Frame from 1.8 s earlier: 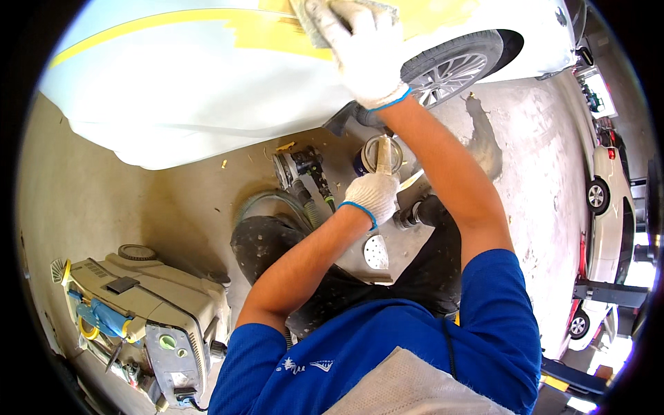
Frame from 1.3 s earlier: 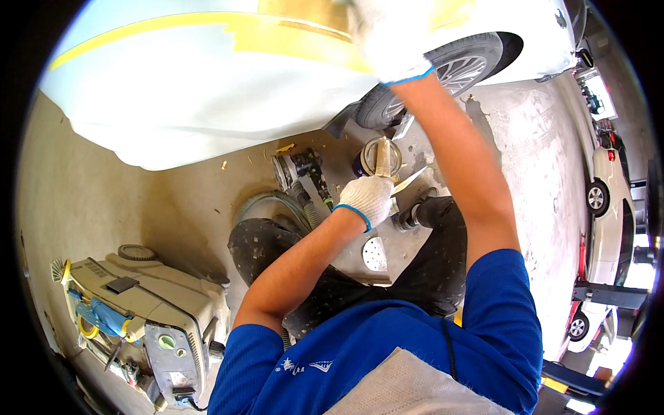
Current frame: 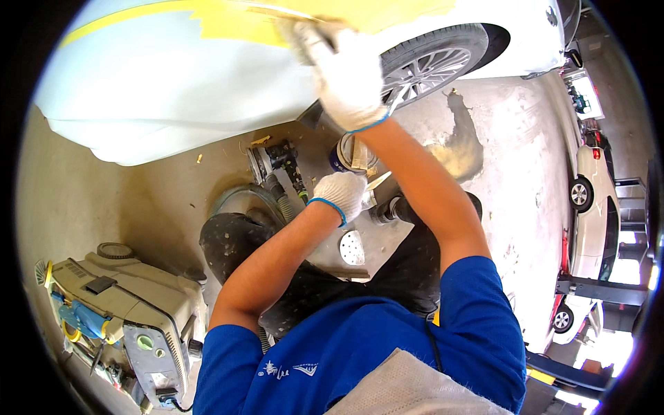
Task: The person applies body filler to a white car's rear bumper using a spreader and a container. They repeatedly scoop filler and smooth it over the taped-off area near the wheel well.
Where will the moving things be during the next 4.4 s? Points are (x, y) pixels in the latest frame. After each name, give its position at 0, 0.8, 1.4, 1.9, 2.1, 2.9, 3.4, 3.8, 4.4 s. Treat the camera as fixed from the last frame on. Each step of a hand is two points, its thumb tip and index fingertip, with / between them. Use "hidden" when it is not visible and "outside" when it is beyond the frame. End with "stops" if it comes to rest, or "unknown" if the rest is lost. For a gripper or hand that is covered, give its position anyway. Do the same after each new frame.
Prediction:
flat grey filler spreader: (298, 39) (308, 50) (410, 8) (334, 53) (435, 14) (353, 46) (475, 22) (388, 48) (448, 35)
right hand: (326, 54)/(303, 22) (333, 60)/(314, 33) (422, 14)/outside (356, 70)/(340, 39) (433, 40)/(431, 3) (372, 65)/(356, 33) (475, 35)/(475, 18) (400, 58)/(396, 31) (436, 46)/(442, 23)

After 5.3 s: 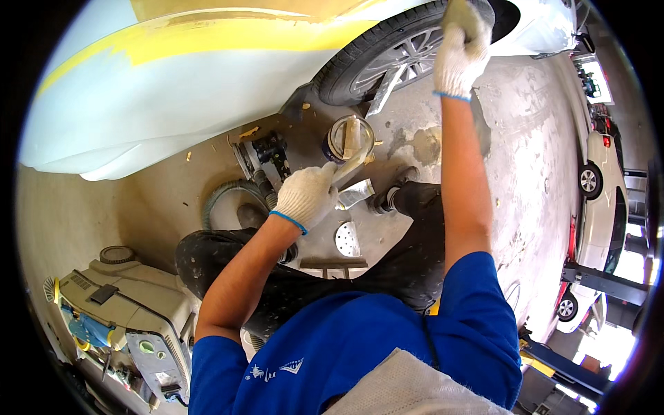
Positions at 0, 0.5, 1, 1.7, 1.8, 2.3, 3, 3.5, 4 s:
flat grey filler spreader: (456, 15) (471, 11) (446, 28) (386, 26) (425, 25) (370, 84) (375, 89) (344, 62) (362, 8)
wide putty knife loaded with yellow filler: (353, 164) (359, 162) (338, 120) (333, 118) (333, 116) (307, 114) (319, 121) (267, 96) (332, 124)
left hand: (331, 187)/(327, 175) (336, 187)/(332, 172) (334, 156)/(322, 135) (328, 153)/(320, 136) (328, 152)/(318, 136) (324, 153)/(308, 137) (329, 162)/(316, 143) (303, 129)/(289, 120) (332, 160)/(311, 140)
right hand: (455, 29)/(458, 9) (466, 16)/outside (445, 33)/(445, 12) (397, 40)/(387, 20) (412, 33)/(405, 11) (385, 99)/(372, 76) (388, 111)/(377, 85) (362, 78)/(356, 62) (354, 43)/(360, 20)

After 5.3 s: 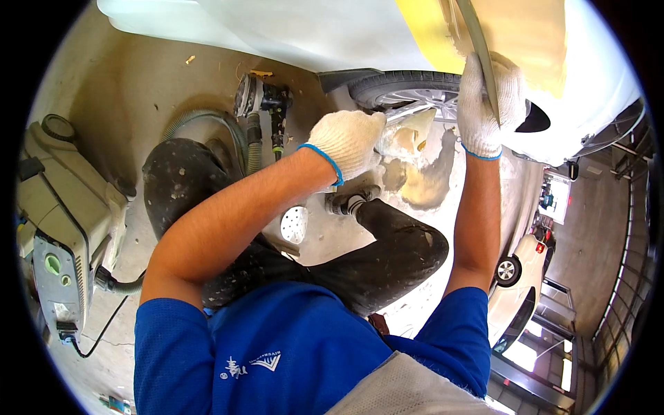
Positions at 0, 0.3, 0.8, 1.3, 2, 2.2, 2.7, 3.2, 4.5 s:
flat grey filler spreader: (480, 50) (477, 71) (479, 90) (485, 102) (458, 167) (460, 176) (491, 112) hidden (458, 181)
wide putty knife loaded with yellow filler: (407, 135) (407, 135) (407, 135) (408, 129) (427, 154) (427, 160) (431, 146) (436, 145) (448, 132)
left hand: (371, 153)/(371, 128) (372, 152)/(371, 128) (371, 151)/(370, 127) (375, 150)/(370, 122) (406, 190)/(410, 143) (405, 195)/(411, 148) (414, 190)/(417, 134) (412, 188)/(416, 133) (425, 181)/(423, 132)
right hand: (471, 57)/(478, 60) (471, 82)/(477, 86) (477, 102)/(480, 105) (484, 117)/(488, 116) (462, 182)/(441, 153) (474, 189)/(455, 168) (487, 115)/(500, 110) unknown

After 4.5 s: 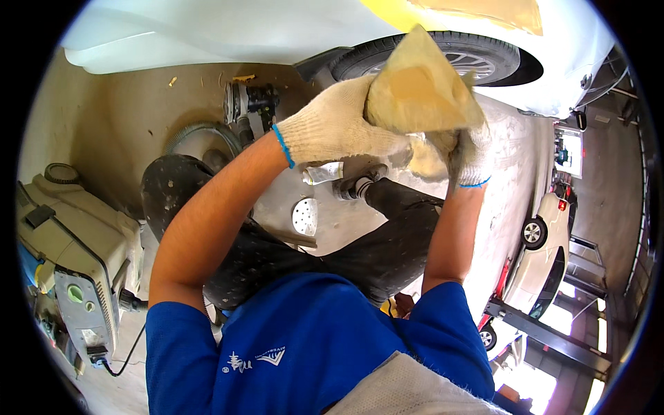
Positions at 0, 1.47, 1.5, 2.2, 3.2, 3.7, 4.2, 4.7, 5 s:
flat grey filler spreader: (448, 141) (446, 23) (447, 23) (461, 104) (416, 181) (401, 39) (395, 32) (394, 30) (389, 29)
wide putty knife loaded with yellow filler: (419, 89) (404, 127) (404, 127) (386, 65) (396, 124) (350, 107) (355, 111) stops
left hand: (404, 145)/(396, 97) (374, 157)/(363, 117) (374, 156)/(363, 116) (387, 116)/(369, 90) (399, 165)/(379, 130) (353, 143)/(340, 114) (354, 147)/(341, 116) stops
right hand: (457, 111)/(436, 81) (456, 31)/(451, 23) (456, 31)/(452, 24) (473, 105)/(466, 92) (427, 143)/(411, 126) (412, 51)/(411, 31) (406, 41)/(404, 21) (407, 36)/(406, 16) (407, 35)/(406, 15)

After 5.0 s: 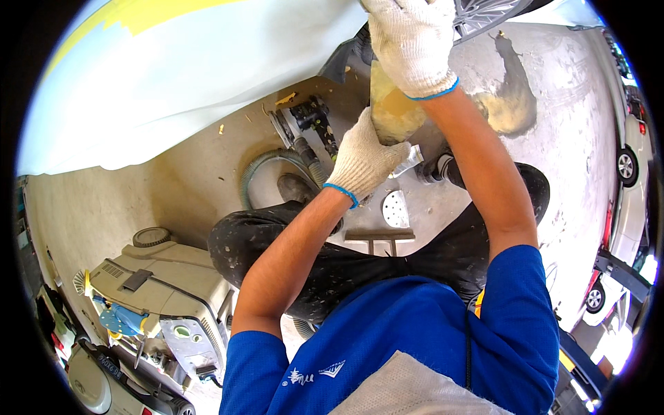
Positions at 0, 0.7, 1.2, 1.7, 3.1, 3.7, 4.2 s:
flat grey filler spreader: (365, 5) (446, 14) (494, 37) outside outside outside (558, 136)
wide putty knife loaded with yellow filler: (394, 108) (373, 68) (402, 69) (425, 99) (424, 99) (418, 99) (412, 87)
left hand: (408, 147)/(384, 116) (408, 118)/(377, 90) (414, 124)/(385, 84) (412, 145)/(390, 118) (403, 144)/(386, 93) (401, 142)/(383, 115) (421, 140)/(405, 103)
right hand: (390, 1)/outside (456, 35)/(448, 2) (513, 31)/(510, 16) (447, 12)/(454, 7) (445, 17)/(443, 8) (510, 15)/(502, 4) (569, 163)/(574, 156)

